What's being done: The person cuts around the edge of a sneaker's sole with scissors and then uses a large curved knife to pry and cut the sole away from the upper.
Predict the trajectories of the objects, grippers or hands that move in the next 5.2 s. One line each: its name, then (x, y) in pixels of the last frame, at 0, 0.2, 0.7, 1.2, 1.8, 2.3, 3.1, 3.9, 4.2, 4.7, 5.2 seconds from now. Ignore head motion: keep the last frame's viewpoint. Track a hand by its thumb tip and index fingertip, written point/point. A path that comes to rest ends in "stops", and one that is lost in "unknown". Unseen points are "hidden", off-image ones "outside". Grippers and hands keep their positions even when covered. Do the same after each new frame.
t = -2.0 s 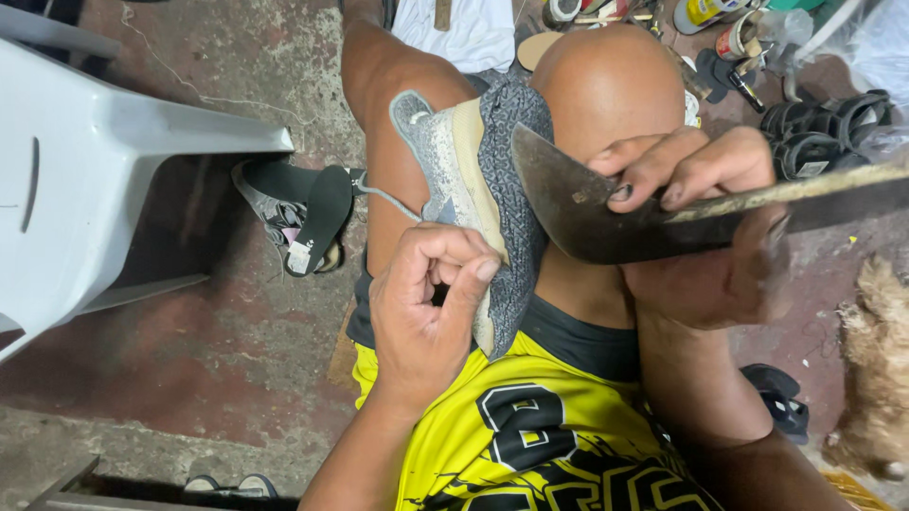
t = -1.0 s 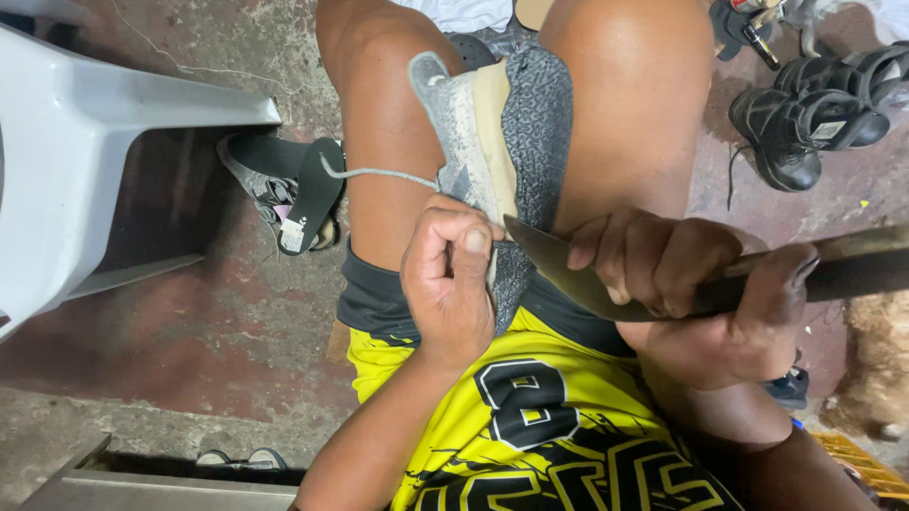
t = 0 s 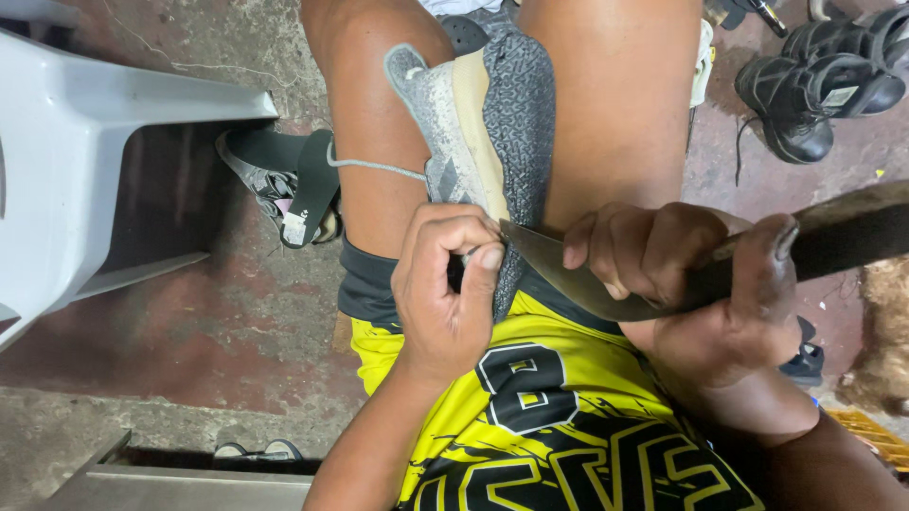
grey knit sneaker with cream midsole and dark patterned sole: (483, 168) (489, 167) (491, 164) (486, 176) (480, 181) (487, 176) (487, 200) (501, 207) (524, 194) (487, 186) (488, 184)
large curved knife: (710, 270) (707, 284) (738, 316) (714, 310) (708, 321) (740, 320) (705, 332) (738, 339) (716, 317) (704, 298) (694, 317)
thin strip of dark patterned sole rubber: hidden hidden hidden hidden hidden hidden (529, 333) (528, 338) (529, 329) (487, 291) (482, 292)
left hand: (480, 245)/(474, 242) (479, 245)/(481, 244) (524, 280)/(501, 279) (508, 284)/(490, 276) (501, 284)/(487, 273) (493, 290)/(498, 275) (517, 315)/(516, 319) (518, 321)/(519, 327) (514, 306)/(519, 308) (497, 295)/(488, 279) (494, 300)/(485, 285)
right hand: (794, 217)/(680, 309) (797, 253)/(674, 318) outside/(748, 354) (815, 303)/(690, 342) (793, 294)/(703, 356) (891, 306)/(748, 358) (826, 334)/(709, 364) (872, 323)/(736, 370) (844, 327)/(711, 358) (812, 266)/(701, 334) (770, 288)/(682, 353)

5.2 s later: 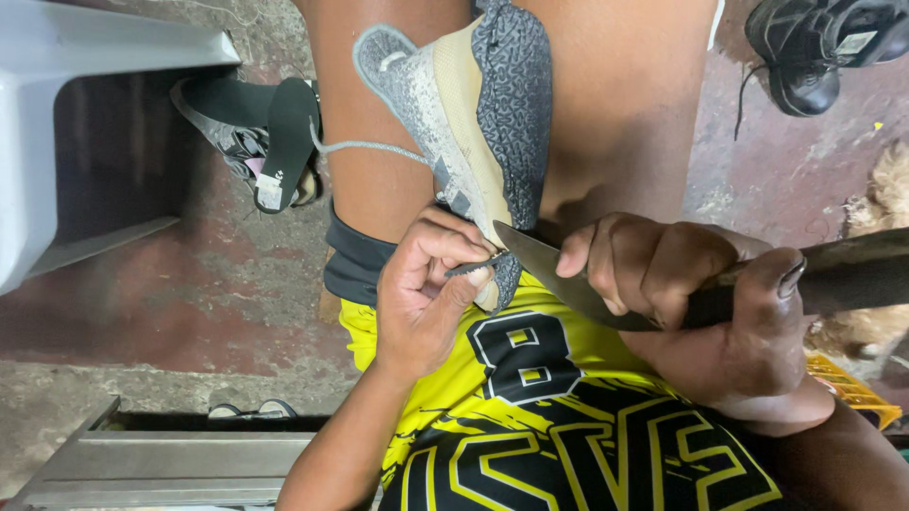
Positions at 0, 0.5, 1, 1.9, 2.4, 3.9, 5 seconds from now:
large curved knife: (710, 291) (712, 294) (703, 296) (697, 299) (711, 313) (705, 312) (710, 321)
thin strip of dark patterned sole rubber: (472, 265) (467, 262) (469, 264) (459, 263) (458, 267) (450, 294) (443, 268)
left hand: (485, 274)/(476, 258) (483, 268)/(472, 253) (481, 269)/(471, 256) (479, 268)/(466, 257) (475, 275)/(464, 261) (470, 300)/(461, 285) (457, 271)/(449, 258)
right hand: (808, 258)/(691, 329) (832, 251)/(700, 333) (766, 260)/(664, 332) (761, 275)/(656, 324) (768, 290)/(668, 346) (807, 296)/(680, 340) (799, 312)/(676, 354)

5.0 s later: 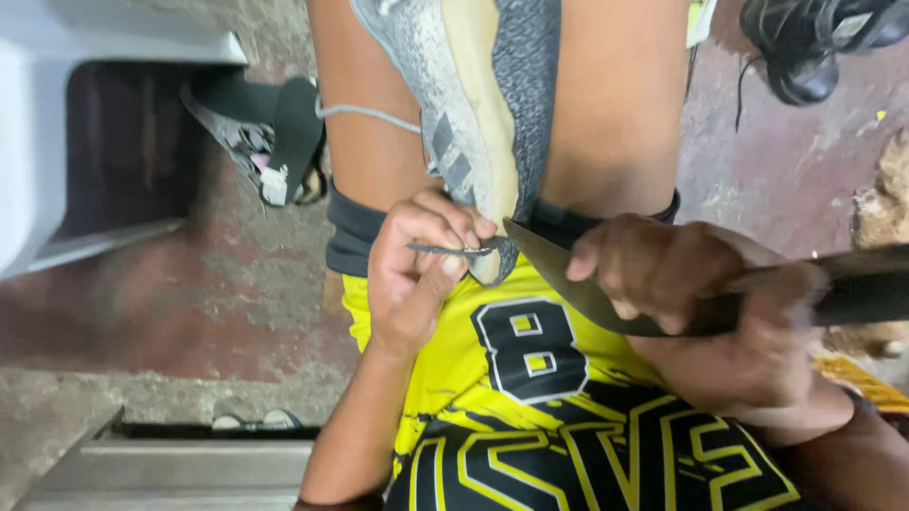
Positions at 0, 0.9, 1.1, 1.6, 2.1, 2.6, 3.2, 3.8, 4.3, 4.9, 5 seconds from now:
grey knit sneaker with cream midsole and dark patterned sole: (483, 111) (480, 84) (472, 82) (468, 78) (465, 98) (467, 103) (466, 99) (466, 99) (469, 95) stops
large curved knife: (724, 298) (745, 232) (751, 236) (753, 233) (716, 233) (696, 216) (699, 230) (686, 220) (692, 245) (684, 212) (681, 211)
thin strip of dark patterned sole rubber: (446, 250) hidden hidden hidden (454, 184) (458, 202) (455, 198) (449, 202) stops
left hand: (461, 253)/(453, 240) (515, 221)/(492, 195) (519, 216)/(502, 200) (526, 196)/(493, 200) (477, 215)/(470, 224) (480, 225)/(473, 232) (478, 222)/(472, 231) (472, 227)/(470, 233) stops
right hand: (821, 282)/(688, 335) outside/(718, 268) outside/(712, 259) outside/(717, 261) (858, 199)/(695, 269) (796, 161)/(650, 243) (781, 175)/(652, 266) (780, 165)/(636, 242) (776, 192)/(648, 272) (776, 154)/(635, 237) (775, 156)/(633, 241)

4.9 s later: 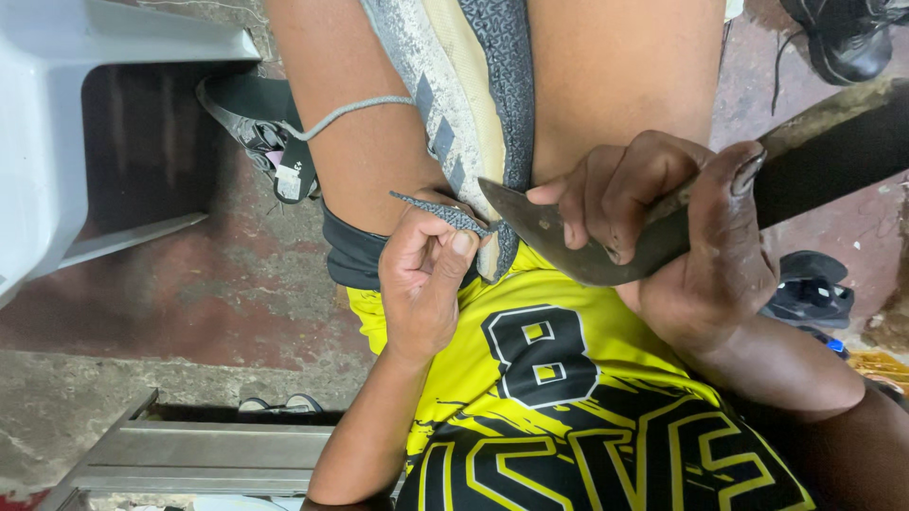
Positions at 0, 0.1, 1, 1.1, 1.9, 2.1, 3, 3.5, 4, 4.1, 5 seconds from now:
grey knit sneaker with cream midsole and dark patterned sole: (466, 97) (464, 94) (461, 95) (464, 93) (465, 88) (465, 93) (475, 91) (474, 88) (474, 86) (474, 86) (475, 78)
large curved knife: (675, 220) (671, 219) (688, 221) (675, 215) (704, 241) (713, 235) (701, 242) (665, 250) (844, 214) (879, 202) outside
thin strip of dark patterned sole rubber: (446, 213) (444, 213) (435, 223) (439, 221) (435, 231) (434, 232) (438, 233) (437, 235) (239, 233) (227, 205) hidden
left hand: (467, 237)/(467, 240) (467, 236)/(466, 242) (457, 243)/(460, 242) (460, 244)/(462, 248) (455, 251)/(457, 255) (455, 255)/(458, 255) (450, 261)/(459, 260) (452, 261)/(460, 261) (250, 250)/(263, 261) (238, 233)/(242, 260) (520, 251)/(506, 204)
right hand: (765, 160)/(629, 244) (764, 163)/(627, 249) (791, 167)/(645, 249) (765, 157)/(629, 241) (796, 184)/(673, 276) (816, 193)/(677, 263) (827, 196)/(659, 271) (727, 221)/(617, 279) outside/(874, 229) outside/(894, 219) outside

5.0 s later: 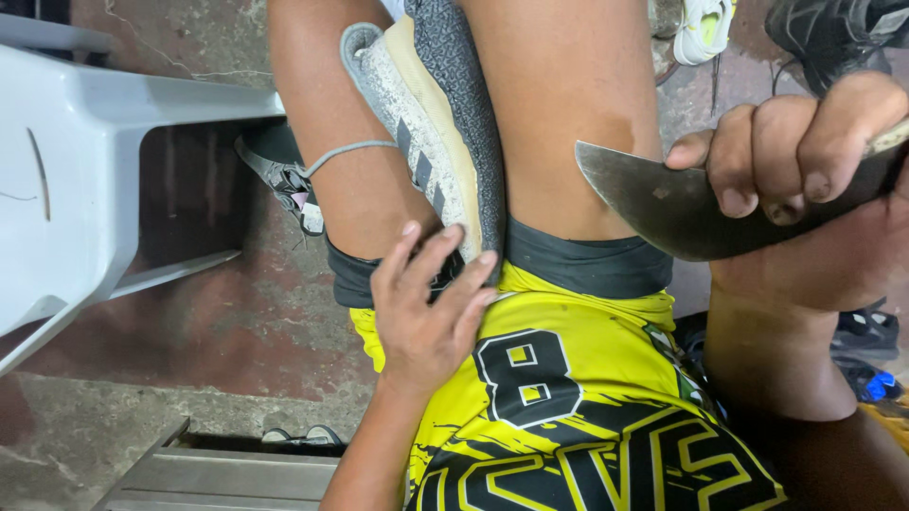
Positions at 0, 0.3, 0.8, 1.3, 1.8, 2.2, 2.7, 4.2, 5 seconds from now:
grey knit sneaker with cream midsole and dark patterned sole: (440, 135) (423, 143) (423, 137) (377, 117) (387, 130) (397, 137) (398, 140) (484, 205) (479, 188)
large curved knife: (802, 192) (824, 191) (781, 194) (507, 129) (478, 129) (518, 114) (534, 36) outside outside
left hand: (483, 282)/(464, 241) (390, 163)/(320, 109) (423, 135)/(373, 102) (358, 87)/(306, 44) (369, 85)/(328, 35) (352, 100)/(344, 39) (351, 100)/(336, 44) (436, 145)/(412, 65) (463, 224)/(434, 172)
right hand: outside/(814, 209) outside/(855, 179) outside/(797, 207) (451, 163)/(459, 157) (444, 166)/(453, 163) (511, 74)/(483, 109) (550, 30)/(526, 15) outside outside

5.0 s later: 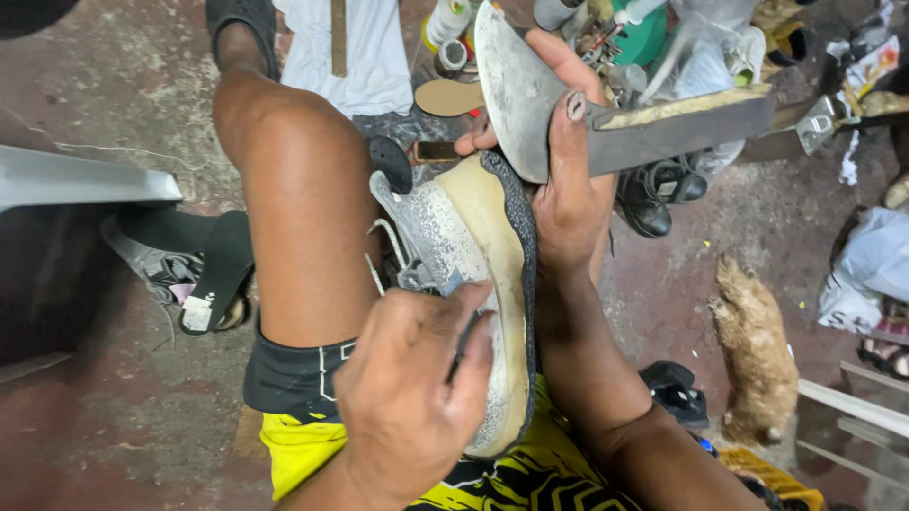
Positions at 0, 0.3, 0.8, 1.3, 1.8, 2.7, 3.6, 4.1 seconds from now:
grey knit sneaker with cream midsole and dark patterned sole: (476, 291) (466, 298) (481, 303) (477, 307) (459, 302) (448, 305) stops
large curved knife: (604, 139) (587, 142) (582, 146) (573, 144) (623, 169) (575, 234) (559, 247) (560, 269)
left hand: (486, 325)/(477, 286) (504, 328)/(494, 282) (512, 337)/(516, 293) (464, 295)/(431, 298) (455, 258)/(440, 214) (429, 249)/(431, 212) (424, 251)/(422, 209) (426, 254)/(422, 210)
right hand: (583, 104)/(536, 60) (544, 116)/(508, 71) (539, 124)/(504, 77) (550, 119)/(505, 77) (613, 141)/(564, 110) (508, 214)/(497, 179) (493, 228)/(493, 190) (495, 248)/(494, 213)

